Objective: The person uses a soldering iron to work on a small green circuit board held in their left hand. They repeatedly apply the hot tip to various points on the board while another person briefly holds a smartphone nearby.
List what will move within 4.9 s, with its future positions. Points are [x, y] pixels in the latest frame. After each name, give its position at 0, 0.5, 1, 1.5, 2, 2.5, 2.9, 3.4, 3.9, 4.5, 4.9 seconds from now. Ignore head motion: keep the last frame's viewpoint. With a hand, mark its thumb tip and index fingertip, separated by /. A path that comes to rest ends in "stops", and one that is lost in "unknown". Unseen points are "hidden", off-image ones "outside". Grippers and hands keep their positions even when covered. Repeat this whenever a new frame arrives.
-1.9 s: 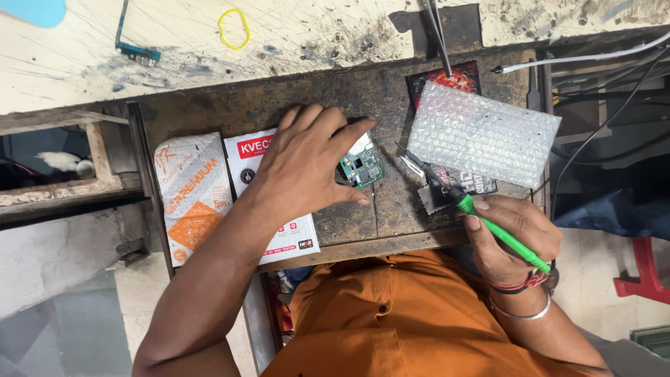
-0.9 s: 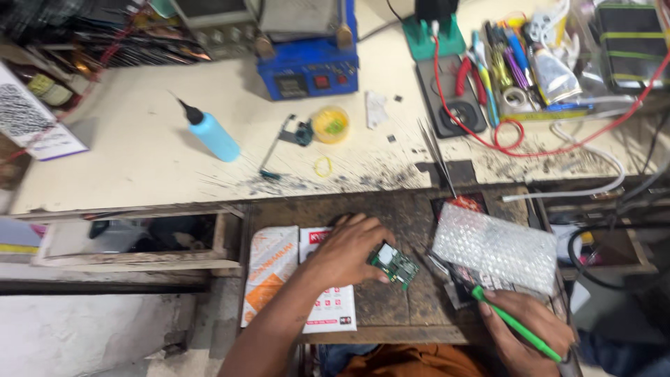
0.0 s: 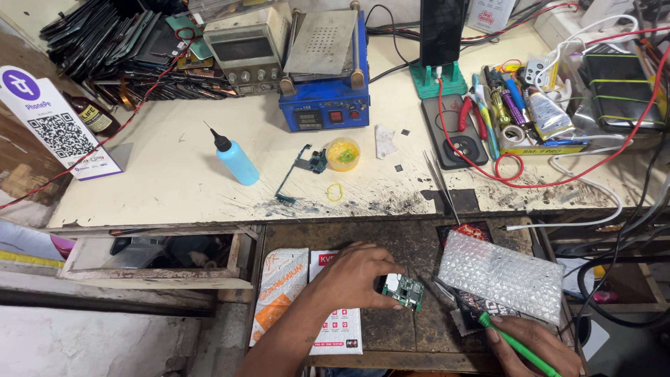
green-handled soldering iron: [492, 325] [497, 327] [509, 353] [509, 354] [507, 353] [505, 350] [502, 350] stops
right hand: [493, 331]/[492, 320] [491, 332]/[496, 331] [507, 353]/[512, 343] [506, 351]/[513, 346] [505, 352]/[511, 345] [502, 350]/[508, 343] [500, 350]/[505, 343] stops

